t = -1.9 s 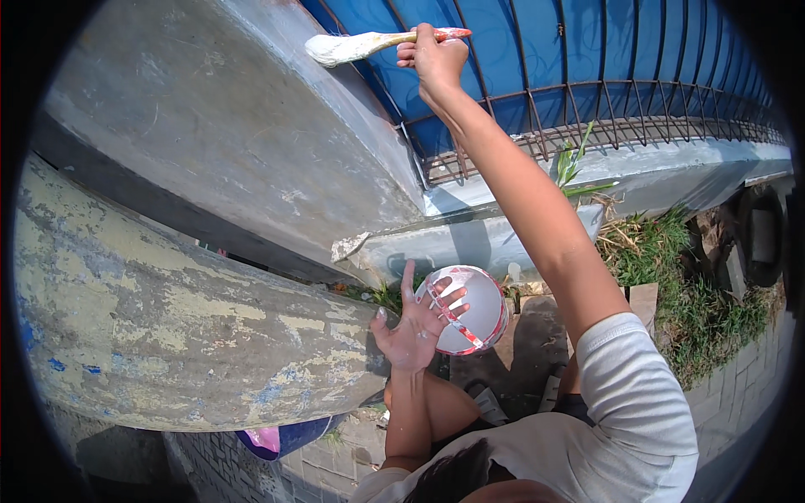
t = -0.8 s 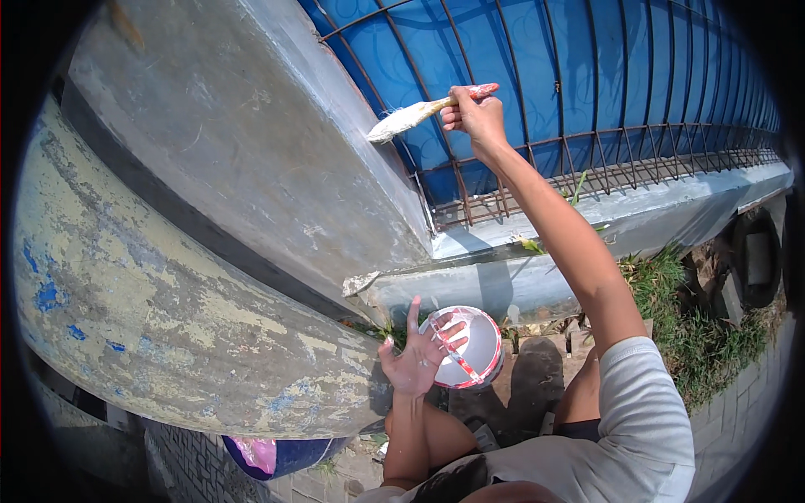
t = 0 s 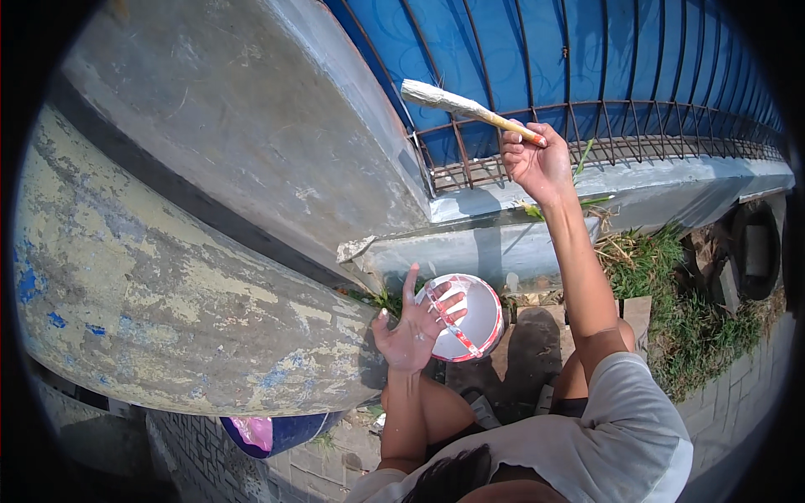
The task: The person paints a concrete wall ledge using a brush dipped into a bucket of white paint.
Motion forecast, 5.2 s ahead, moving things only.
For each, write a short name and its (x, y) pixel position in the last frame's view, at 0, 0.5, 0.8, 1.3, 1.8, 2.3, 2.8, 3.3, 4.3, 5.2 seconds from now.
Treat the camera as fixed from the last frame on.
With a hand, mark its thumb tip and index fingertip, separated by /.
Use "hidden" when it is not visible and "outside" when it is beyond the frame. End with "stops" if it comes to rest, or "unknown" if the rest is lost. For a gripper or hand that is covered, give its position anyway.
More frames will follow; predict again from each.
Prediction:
wooden-handled paintbrush: (465, 107) (480, 135) (430, 85) (392, 93) (384, 34) (349, 26) (357, 19) (389, 67) (410, 114) (426, 136)
right hand: (528, 123)/(502, 115) (507, 162)/(492, 152) (459, 107)/(460, 90) (425, 102)/(416, 88) (407, 40)/(402, 34) (369, 32)/(375, 35) (381, 28)/(390, 32) (410, 84)/(406, 76) (423, 120)/(420, 111) (444, 143)/(441, 130)

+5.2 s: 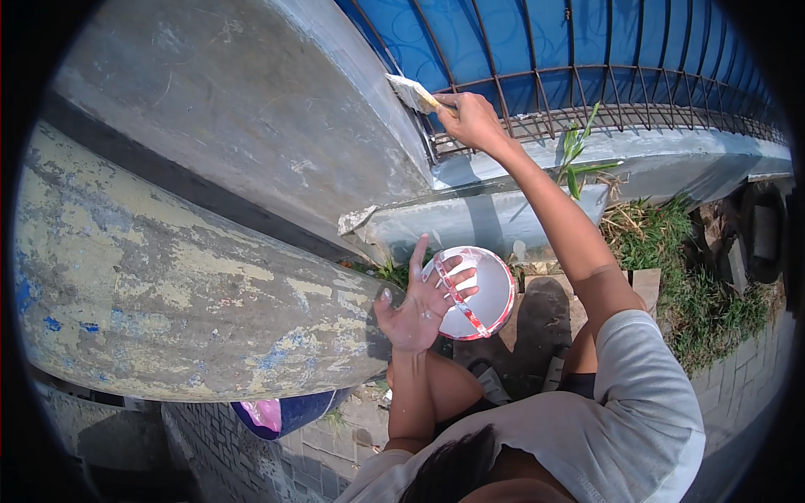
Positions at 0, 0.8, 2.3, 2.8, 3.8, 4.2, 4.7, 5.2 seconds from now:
wooden-handled paintbrush: (424, 99) (426, 128) (442, 143) (446, 197) (457, 201) (429, 126) (422, 121) (444, 164)
right hand: (443, 106)/(440, 93) (449, 138)/(442, 126) (469, 146)/(459, 129) (476, 205)/(465, 188) (478, 213)/(466, 196) (445, 144)/(441, 131) (439, 141)/(436, 116) (465, 183)/(456, 159)

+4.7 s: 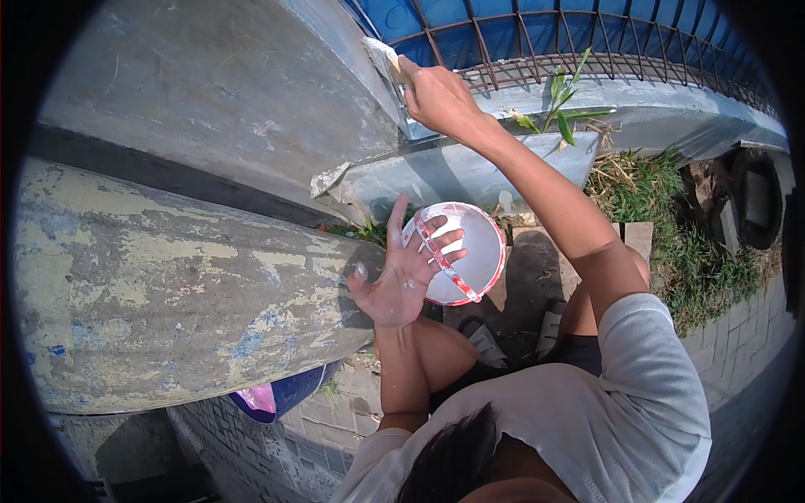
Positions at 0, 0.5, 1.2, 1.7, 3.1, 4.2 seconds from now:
wooden-handled paintbrush: (395, 67) (422, 111) (400, 75) outside hidden hidden
red and white paint bucket: (455, 253) (450, 250) (444, 239) (415, 115) hidden hidden
left hand: (354, 267)/(405, 194) (352, 270)/(401, 193) (370, 249)/(431, 193) (361, 127)/(460, 151) unknown
right hand: (415, 87)/(411, 61) (446, 130)/(435, 105) (427, 71)/(414, 58) outside unknown

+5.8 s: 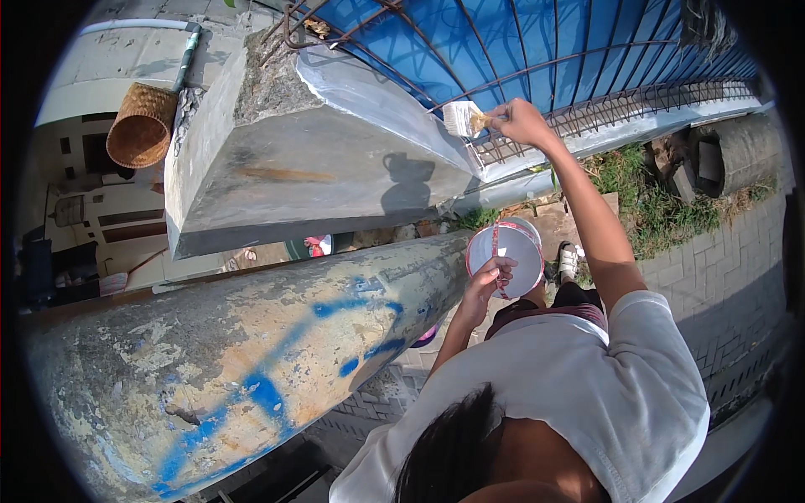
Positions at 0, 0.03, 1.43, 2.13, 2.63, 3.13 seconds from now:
wooden-handled paintbrush: (475, 119) (484, 131) (419, 102) (489, 159) (423, 102) (534, 179)
right hand: (488, 116)/(484, 110) (493, 125)/(491, 120) (441, 92)/(435, 88) (507, 152)/(505, 153) (460, 99)/(445, 95) (540, 180)/(541, 180)

